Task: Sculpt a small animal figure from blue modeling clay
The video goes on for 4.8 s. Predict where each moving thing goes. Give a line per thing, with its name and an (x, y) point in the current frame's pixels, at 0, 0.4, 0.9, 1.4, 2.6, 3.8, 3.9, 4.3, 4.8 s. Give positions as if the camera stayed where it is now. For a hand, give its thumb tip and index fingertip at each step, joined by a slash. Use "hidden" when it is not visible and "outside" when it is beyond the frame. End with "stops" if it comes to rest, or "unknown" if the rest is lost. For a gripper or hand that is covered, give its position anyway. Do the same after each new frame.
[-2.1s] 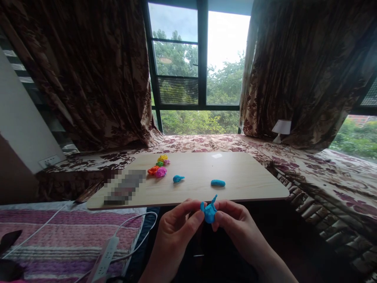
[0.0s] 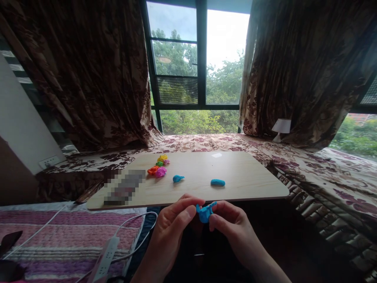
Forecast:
blue modeling clay lump: (204, 214) (204, 216) (205, 216) (204, 217) (209, 205) (209, 208) (209, 207) (208, 206) (208, 216)
left hand: (195, 207)/(203, 203) (197, 211)/(205, 205) (198, 212)/(203, 203) (197, 210)/(200, 205) (203, 209)/(204, 201) (209, 213)/(205, 202) (210, 213)/(205, 202) (208, 211)/(204, 202) (203, 211)/(206, 198)
right hand: (211, 218)/(209, 215) (210, 219)/(209, 218) (211, 218)/(210, 218) (210, 219)/(209, 218) (211, 210)/(211, 207) (221, 208)/(217, 203) (219, 207)/(216, 205) (221, 207)/(216, 203) (222, 203)/(214, 200)

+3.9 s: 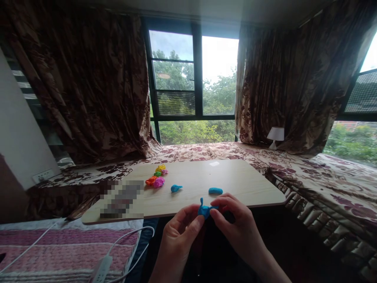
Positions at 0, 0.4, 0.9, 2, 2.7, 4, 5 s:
blue modeling clay lump: (204, 211) (203, 210) (203, 218) (208, 221) (204, 217) stops
left hand: (206, 217)/(202, 207) (204, 215)/(200, 207) (199, 213)/(202, 203) (205, 219)/(205, 211) (202, 219)/(200, 210) (197, 212)/(203, 209) (196, 214)/(199, 208)
right hand: (214, 211)/(211, 209) (215, 210)/(211, 207) (215, 206)/(208, 203) (210, 208)/(206, 210) (205, 202)/(202, 210) (209, 217)/(203, 208) (212, 217)/(209, 201)

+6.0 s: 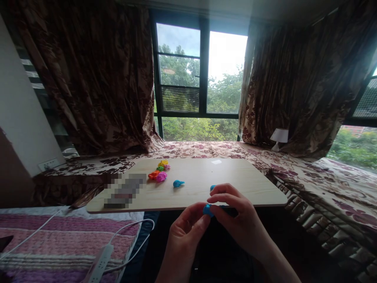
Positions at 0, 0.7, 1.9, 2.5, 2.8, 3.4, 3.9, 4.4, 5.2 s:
blue modeling clay lump: (208, 211) (210, 218) (213, 223) (205, 208) (208, 207) (204, 202) (203, 202) (198, 205) (206, 209)
left hand: (210, 215)/(206, 204) (204, 211)/(210, 208) (208, 214)/(214, 213) (202, 210)/(200, 204) (205, 210)/(204, 202) (202, 203)/(203, 195) (202, 202)/(200, 192) (195, 204)/(197, 199) (202, 208)/(205, 203)
right hand: (213, 208)/(207, 203) (223, 193)/(214, 197) (209, 200)/(206, 212) (216, 208)/(212, 200) (216, 205)/(213, 203) (211, 206)/(207, 202) (213, 207)/(209, 206) (208, 215)/(204, 203) (213, 217)/(209, 203)

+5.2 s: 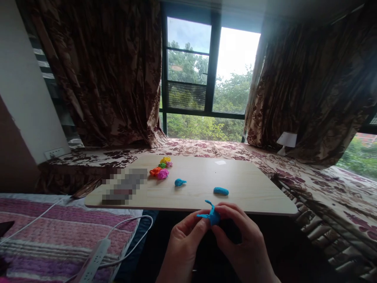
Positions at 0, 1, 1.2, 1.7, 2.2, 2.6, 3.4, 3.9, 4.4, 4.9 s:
blue modeling clay lump: (213, 218) (223, 214) (219, 216) (217, 219) (214, 227) (214, 226) (214, 226) (219, 226) (221, 225) (220, 220)
left hand: (209, 215)/(212, 209) (209, 220)/(212, 208) (215, 221)/(218, 211) (207, 215)/(212, 210) (206, 211)/(210, 210) (211, 216)/(211, 217) (211, 217)/(207, 213) (208, 218)/(213, 207) (218, 226)/(223, 210) (219, 224)/(221, 217)
right hand: (220, 227)/(217, 211) (227, 223)/(226, 208) (225, 226)/(222, 210) (224, 229)/(221, 214) (223, 236)/(216, 221) (223, 234)/(217, 221) (222, 230)/(219, 221) (226, 225)/(221, 218) (225, 224)/(219, 219) (224, 225)/(215, 214)

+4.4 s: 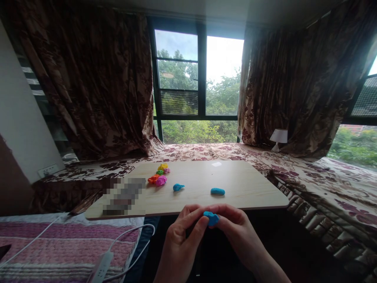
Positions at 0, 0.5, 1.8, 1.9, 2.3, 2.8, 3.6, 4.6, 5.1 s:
blue modeling clay lump: (211, 219) (210, 215) (203, 212) (204, 213) (206, 215) (207, 218) (206, 215) (206, 215) (209, 223)
left hand: (208, 220)/(212, 206) (209, 218)/(211, 212) (203, 213)/(204, 207) (199, 210)/(206, 207) (206, 217)/(205, 212) (203, 214)/(207, 212) (204, 214)/(205, 208) (206, 217)/(203, 210) (208, 218)/(206, 213)
right hand: (214, 217)/(210, 214) (214, 218)/(207, 211) (211, 218)/(206, 208) (211, 220)/(208, 205) (209, 221)/(205, 217) (208, 226)/(204, 208) (212, 215)/(205, 210) (210, 217)/(205, 210) (210, 215)/(200, 211)

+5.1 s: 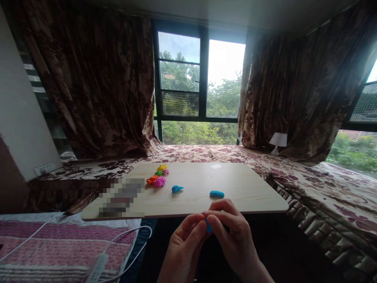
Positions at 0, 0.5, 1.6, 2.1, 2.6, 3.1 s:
left hand: (207, 221)/(206, 217) (201, 215)/(208, 212) (203, 218)/(209, 214) (202, 215)/(211, 213) (204, 220)/(212, 213) (205, 218)/(213, 214)
right hand: (210, 218)/(200, 214) (208, 226)/(200, 213) (212, 229)/(203, 217) (207, 234)/(202, 219) (210, 232)/(203, 217) (213, 228)/(205, 218)

